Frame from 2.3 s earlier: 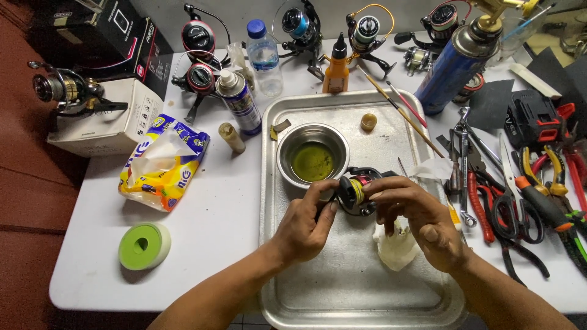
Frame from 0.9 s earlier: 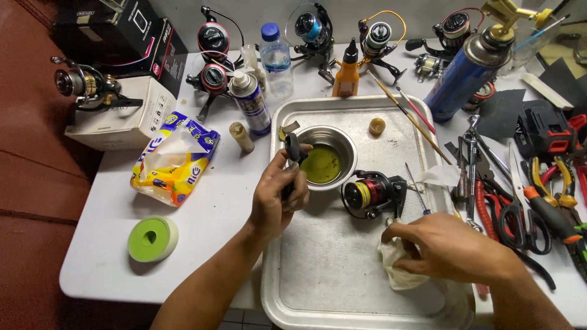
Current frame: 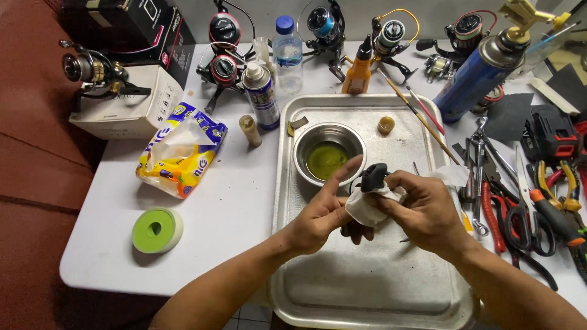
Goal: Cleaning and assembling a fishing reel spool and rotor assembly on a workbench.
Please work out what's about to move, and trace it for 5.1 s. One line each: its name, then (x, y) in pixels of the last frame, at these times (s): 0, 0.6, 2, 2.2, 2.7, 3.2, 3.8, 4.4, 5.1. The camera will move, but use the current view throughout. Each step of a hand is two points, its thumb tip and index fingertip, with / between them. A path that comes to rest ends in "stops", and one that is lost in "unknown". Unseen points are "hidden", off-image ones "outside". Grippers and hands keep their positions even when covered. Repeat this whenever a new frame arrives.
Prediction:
black reel crank handle: (371, 183) (369, 190) (357, 223) (361, 237) (359, 222) (367, 217) (357, 199) (359, 208) (363, 212)
crumpled white tissue: (369, 205) (375, 207) (387, 210) (401, 212) (389, 209) (401, 203) (420, 183) (387, 213) (385, 218)
left hand: (353, 211)/(357, 158) (372, 241)/(383, 195) (340, 223)/(340, 219) (348, 244)/(347, 238) (370, 231)/(376, 221) (371, 230)/(376, 226) (359, 211)/(369, 213) (360, 210)/(367, 225) (362, 216)/(361, 220)
right hand: (365, 202)/(366, 198) (375, 205)/(364, 194) (388, 217)/(387, 214) (397, 219)/(407, 206) (385, 226)/(393, 221) (393, 217)/(409, 230) (431, 175)/(409, 203) (387, 213)/(380, 222) (396, 214)/(395, 230)

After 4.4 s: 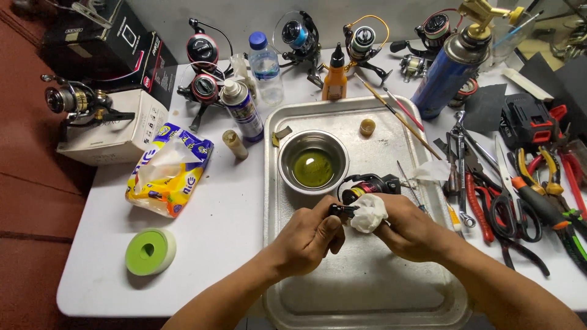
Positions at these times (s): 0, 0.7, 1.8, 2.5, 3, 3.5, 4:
black reel crank handle: (339, 212) (344, 215) (346, 213) (347, 216) (353, 223) (400, 202) (400, 202)
crumpled white tissue: (368, 214) (367, 221) (399, 189) (355, 278) stops
left hand: (338, 213)/(349, 228) (343, 219)/(344, 223) (334, 210)/(339, 220) (341, 214)/(345, 222) (333, 206)/(339, 209) (287, 165)/(272, 150) (283, 170)/(278, 148)
right hand: (367, 214)/(361, 224) (375, 215)/(377, 230) (410, 192)/(399, 205) (373, 252)/(371, 209) (375, 232)/(369, 224) (423, 187)/(410, 185) (417, 184)/(407, 186)

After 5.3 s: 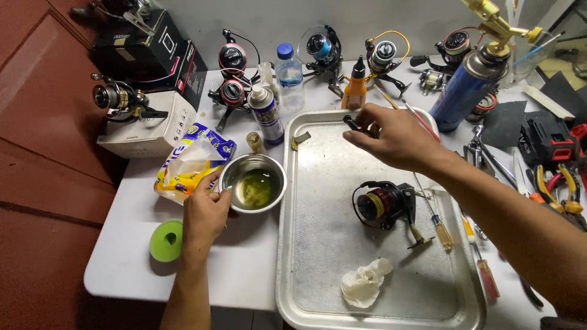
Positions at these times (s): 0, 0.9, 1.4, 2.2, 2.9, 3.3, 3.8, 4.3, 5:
black reel crank handle: (356, 126) (295, 98) (294, 102) (315, 97) stops
clear water bottle with blue cap: (290, 79) (290, 79) (290, 79) (284, 72) (205, 76) (215, 95) (225, 105) (227, 103) (235, 100)
left hand: (226, 194)/(222, 175) (230, 181)/(215, 170) (230, 181)/(214, 172) (231, 180)/(213, 172) (200, 159)/(167, 142) (217, 101)/(188, 78) (231, 107)/(207, 92) (233, 101)/(207, 88) (316, 160)/(320, 166)
right hand: (345, 136)/(355, 126) (296, 111)/(303, 101) (294, 92)/(307, 87) (279, 84)/(295, 67) (207, 100)/(215, 61) (227, 119)/(226, 77) unknown

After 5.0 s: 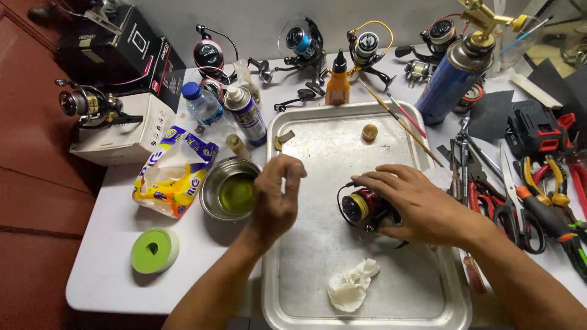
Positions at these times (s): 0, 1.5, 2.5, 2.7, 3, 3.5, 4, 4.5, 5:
black and red spinning reel with yellow line: (366, 205) (352, 212) (345, 206) (353, 209) (356, 212) (349, 204) stops
left hand: (295, 169)/(299, 174) (348, 237)/(353, 190) (344, 234)/(354, 201) (358, 229)/(353, 204) (355, 229)/(350, 202) (343, 220)/(342, 192) stops
right hand: (378, 234)/(352, 178) (383, 216)/(369, 172) (379, 202)/(373, 197) (382, 199)/(378, 191) (383, 197)/(383, 167) (395, 179)/(378, 157) (379, 211)/(387, 166) (380, 201)/(377, 170) (385, 190)/(384, 162)

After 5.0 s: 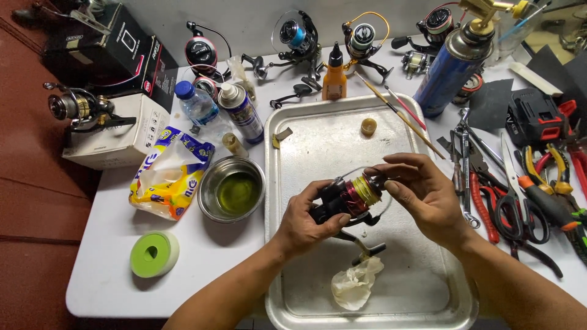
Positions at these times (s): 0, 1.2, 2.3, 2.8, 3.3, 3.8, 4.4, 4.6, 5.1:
right hand: (386, 185)/(385, 157) (383, 194)/(387, 151) (381, 196)/(384, 151) (376, 208)/(373, 154) (369, 205)/(382, 178) (389, 181)/(387, 152) (369, 205)/(379, 180) (377, 195)/(388, 161) (388, 175)/(384, 150)

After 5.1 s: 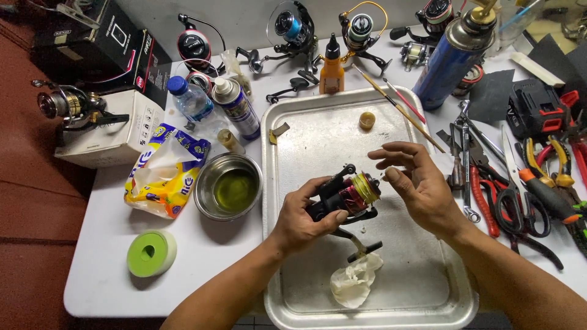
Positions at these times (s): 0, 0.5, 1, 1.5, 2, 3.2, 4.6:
black and red spinning reel with yellow line: (345, 198) (346, 195) (345, 196) (342, 196) (341, 212) (337, 206) (314, 178)
left hand: (346, 214)/(340, 182) (346, 211)/(339, 183) (345, 212)/(339, 183) (337, 208)/(340, 180) (349, 233)/(342, 190) (344, 225)/(337, 186) (313, 186)/(307, 163)
right hand: (387, 170)/(383, 145) (377, 209)/(391, 167) (383, 180)/(388, 150) (381, 185)/(375, 193) (380, 202)/(375, 203) (380, 199)/(373, 195) (379, 225)/(362, 219)

